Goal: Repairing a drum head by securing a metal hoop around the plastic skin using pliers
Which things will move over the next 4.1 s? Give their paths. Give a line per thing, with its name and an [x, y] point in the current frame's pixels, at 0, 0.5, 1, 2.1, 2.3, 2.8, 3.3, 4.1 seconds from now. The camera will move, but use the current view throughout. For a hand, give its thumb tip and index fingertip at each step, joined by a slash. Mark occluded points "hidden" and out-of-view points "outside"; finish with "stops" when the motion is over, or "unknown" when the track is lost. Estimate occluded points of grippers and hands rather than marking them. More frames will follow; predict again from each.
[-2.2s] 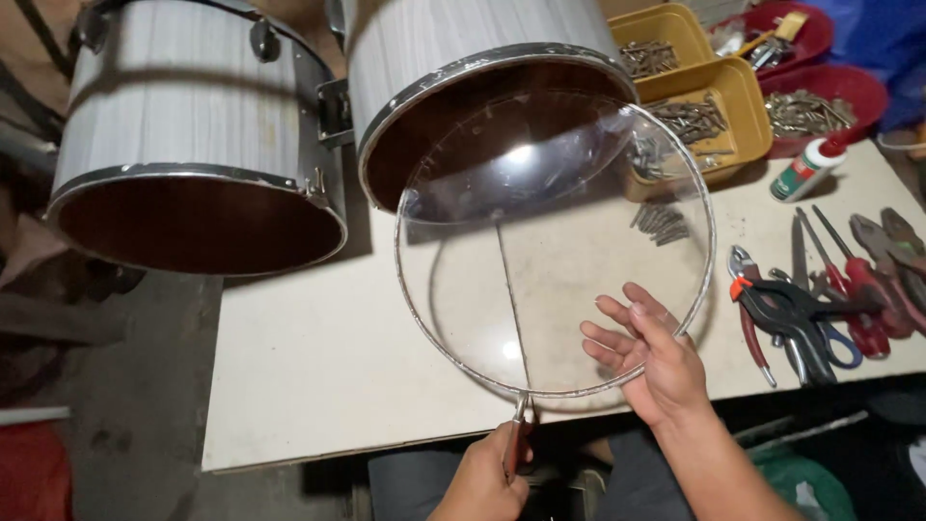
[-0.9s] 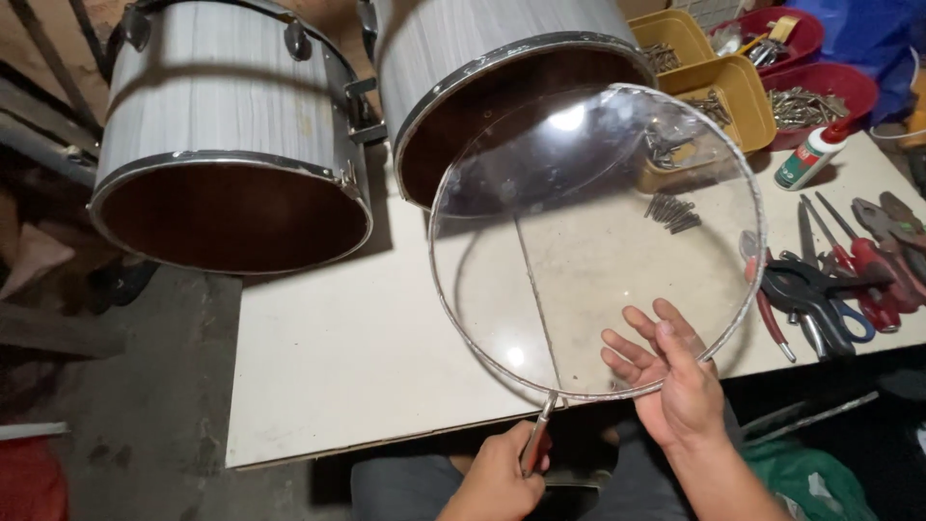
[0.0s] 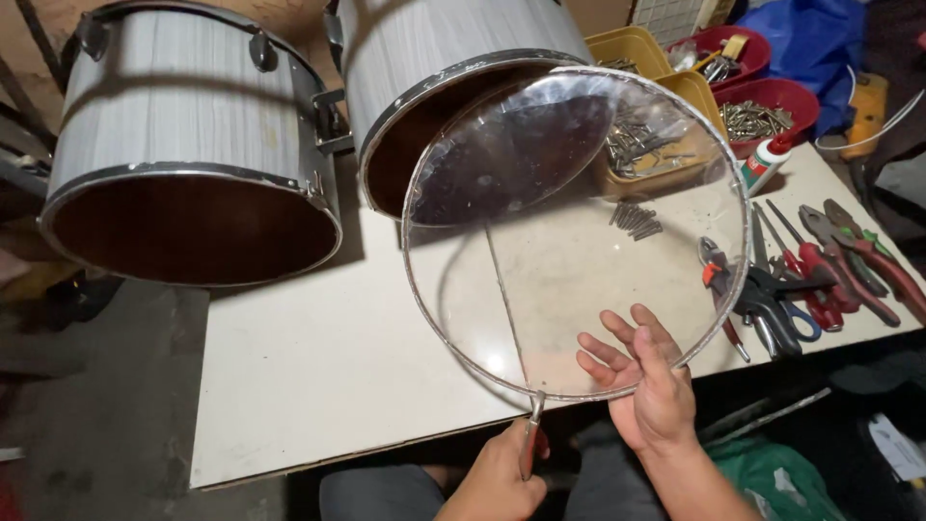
clear drum head with metal hoop: [576, 233] [568, 239] [565, 234] [607, 230] [605, 230] [597, 232] [592, 234] [600, 236]
left hand: [534, 482]/[546, 448] [528, 477]/[525, 462] [518, 472]/[519, 460] [520, 469]/[517, 460] [526, 470]/[524, 457] [523, 468]/[526, 456] [524, 468]/[524, 462] [539, 468]/[536, 465]
right hand: [643, 330]/[634, 311] [635, 332]/[629, 312] [638, 336]/[624, 308] [692, 322]/[680, 306] [687, 323]/[675, 307] [672, 327]/[662, 312] stops

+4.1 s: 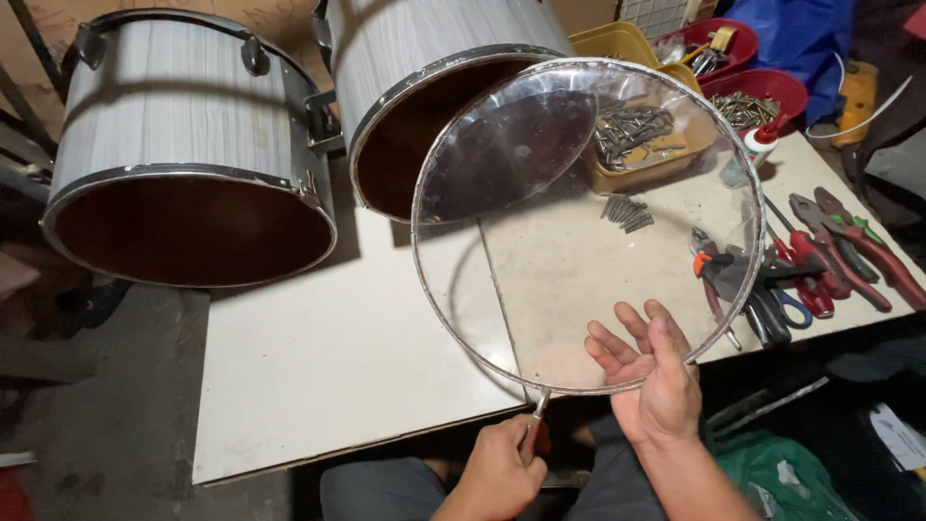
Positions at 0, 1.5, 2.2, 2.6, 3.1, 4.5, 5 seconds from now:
clear drum head with metal hoop: [587, 226] [614, 190] [628, 200] [638, 203] [643, 206] [650, 185] [647, 183]
steel pliers with red-brown handles: [535, 426] [529, 400] [539, 408] [549, 406] [550, 408] [542, 399] [546, 394]
left hand: [532, 457]/[530, 454] [527, 428]/[522, 422] [533, 437]/[522, 431] [545, 436]/[532, 433] [547, 435]/[545, 428] [540, 425]/[527, 422] [542, 422]/[538, 417]
right hand: [657, 320]/[649, 306] [700, 304]/[703, 275] [712, 318]/[716, 292] [715, 324]/[717, 295] [714, 327]/[714, 300] [747, 304]/[735, 281] [745, 303]/[731, 282]

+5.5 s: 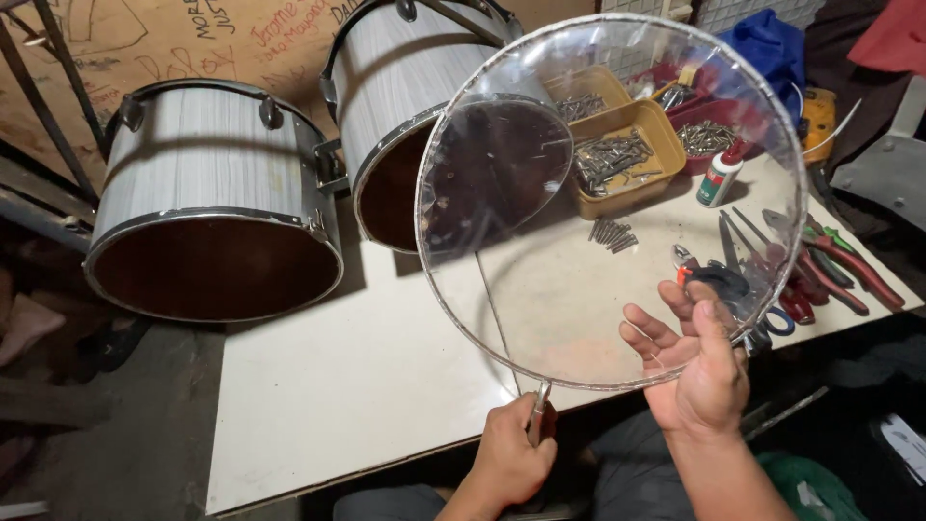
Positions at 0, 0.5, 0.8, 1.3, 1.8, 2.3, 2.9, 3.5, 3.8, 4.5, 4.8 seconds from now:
clear drum head with metal hoop: [611, 201] [606, 204] [607, 198] [666, 183] [680, 186] [643, 205] [637, 205] [626, 201] [617, 210] [623, 220] [620, 225]
steel pliers with red-brown handles: [538, 414] [548, 414] [528, 416] [536, 478] [556, 484] [563, 433] [557, 422] [557, 420] [550, 424] stops
left hand: [541, 438]/[536, 436] [550, 443]/[539, 439] [524, 440]/[516, 434] [543, 498]/[575, 503] [575, 520]/outside [555, 475]/[574, 449] [552, 464]/[558, 444] [549, 456]/[557, 431] [549, 458]/[560, 429] [546, 458]/[552, 437] [550, 461]/[543, 453]
right hand: [706, 306]/[693, 288] [702, 315]/[686, 294] [730, 291]/[710, 271] [769, 271]/[759, 251] [780, 284]/[769, 263] [756, 297]/[743, 276] [732, 302]/[724, 284] [713, 311]/[706, 292] [708, 311]/[701, 296] [704, 322]/[697, 305] [699, 326]/[691, 309]

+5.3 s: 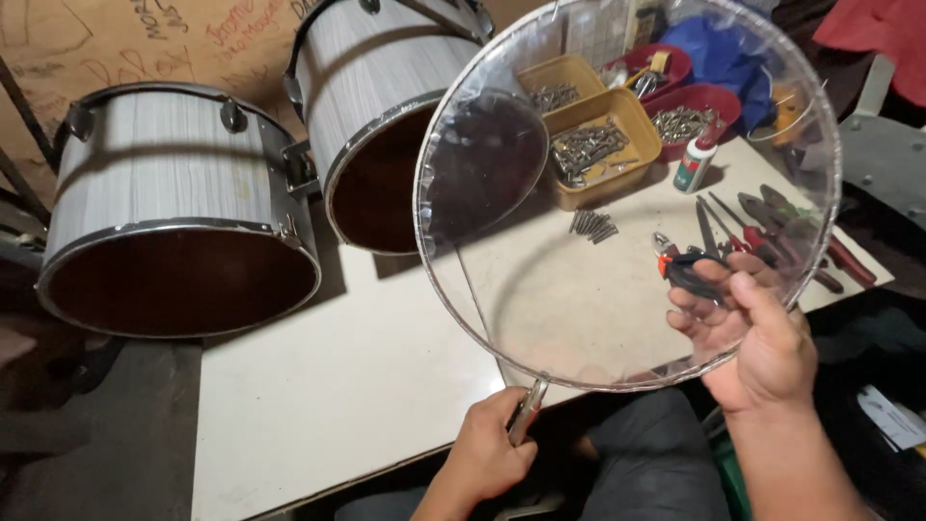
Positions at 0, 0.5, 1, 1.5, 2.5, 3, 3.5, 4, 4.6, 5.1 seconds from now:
clear drum head with metal hoop: [627, 188] [617, 199] [607, 212] [618, 210] [610, 221] [599, 232] [575, 246] [585, 245] [607, 230] [611, 229]
steel pliers with red-brown handles: [528, 411] [527, 412] [526, 416] [533, 411] [537, 414] [541, 426] [541, 429] [541, 427] [543, 420] [553, 421]
left hand: [520, 444]/[533, 418] [525, 443]/[521, 431] [525, 442]/[516, 440] [529, 442]/[536, 427] [535, 443]/[531, 440] [542, 442]/[548, 428] [545, 430]/[562, 398] [545, 432]/[544, 430] [549, 428]/[546, 417] [556, 436]/[566, 415]
right hand: [738, 281]/[734, 262] [719, 287]/[717, 267] [702, 294]/[699, 278] [700, 301]/[699, 283] [688, 311]/[687, 293] [684, 313]/[684, 296] [672, 316]/[672, 297] [680, 319]/[679, 299] [688, 315]/[693, 299] [689, 316]/[694, 301]

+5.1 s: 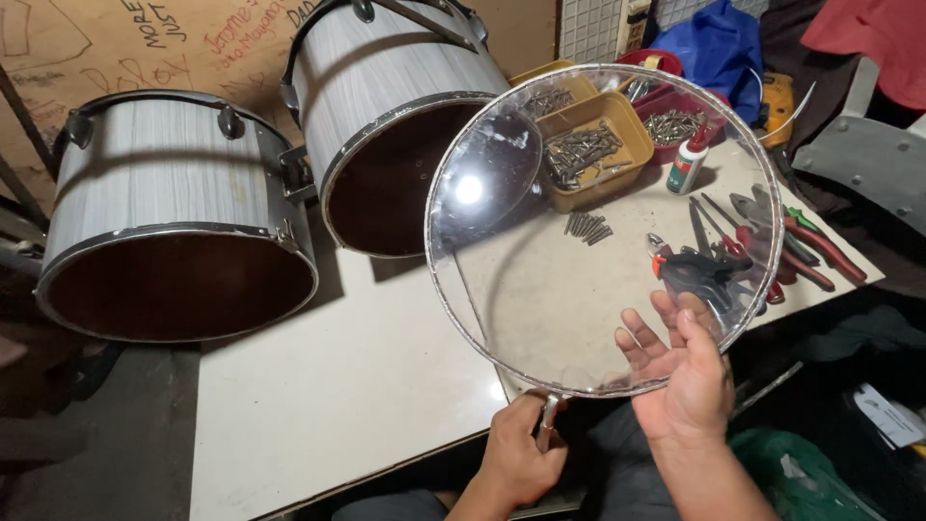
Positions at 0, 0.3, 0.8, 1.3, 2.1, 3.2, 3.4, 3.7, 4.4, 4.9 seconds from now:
clear drum head with metal hoop: [603, 230] [605, 232] [633, 217] [636, 216] [626, 203] [605, 237] [629, 215] [629, 220] [629, 230] [627, 236]
left hand: [551, 436]/[561, 415] [551, 433]/[540, 431] [555, 445]/[559, 436] [550, 446]/[543, 445] [545, 444]/[555, 417] [540, 425]/[521, 435] [538, 443]/[540, 441] [543, 430]/[531, 439] [544, 443]/[529, 441] [556, 434]/[550, 437]
right hand: [682, 315]/[686, 300] [686, 316]/[687, 300] [702, 325]/[701, 307] [697, 338]/[697, 316] [728, 289]/[714, 270] [699, 304]/[689, 289] [712, 317]/[705, 298] [710, 322]/[699, 303] [702, 321]/[691, 305] [693, 324]/[682, 302]

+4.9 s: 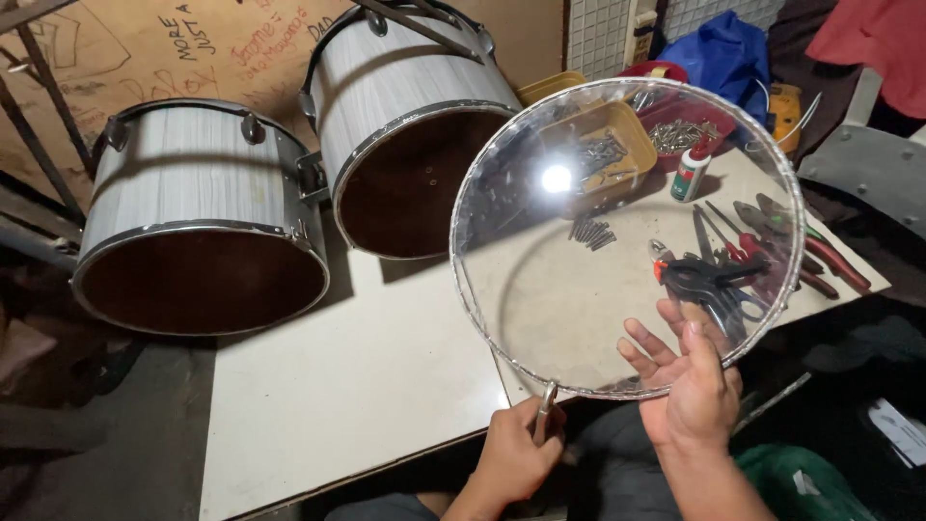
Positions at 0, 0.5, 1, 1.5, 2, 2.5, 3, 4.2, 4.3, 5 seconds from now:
clear drum head with metal hoop: [627, 239] [632, 236] [631, 230] [622, 231] [639, 213] [619, 224] [623, 229] [617, 240] stops
steel pliers with red-brown handles: [546, 414] [506, 479] [536, 466] [560, 445] [540, 430] [539, 428] [540, 430] [545, 433] stops
left hand: [554, 432]/[549, 435] [515, 498]/[545, 503] [563, 498]/[566, 485] [559, 494]/[579, 433] [530, 476]/[558, 425] [535, 477]/[552, 417] [535, 477]/[554, 441] [544, 477]/[560, 443] stops
right hand: [691, 325]/[680, 304] [703, 312]/[697, 298] [705, 314]/[697, 299] [692, 315]/[683, 303] [752, 277]/[763, 248] [722, 281]/[734, 257] [719, 290]/[736, 269] [698, 315]/[716, 294] [698, 315]/[715, 296] [691, 311]/[711, 298]

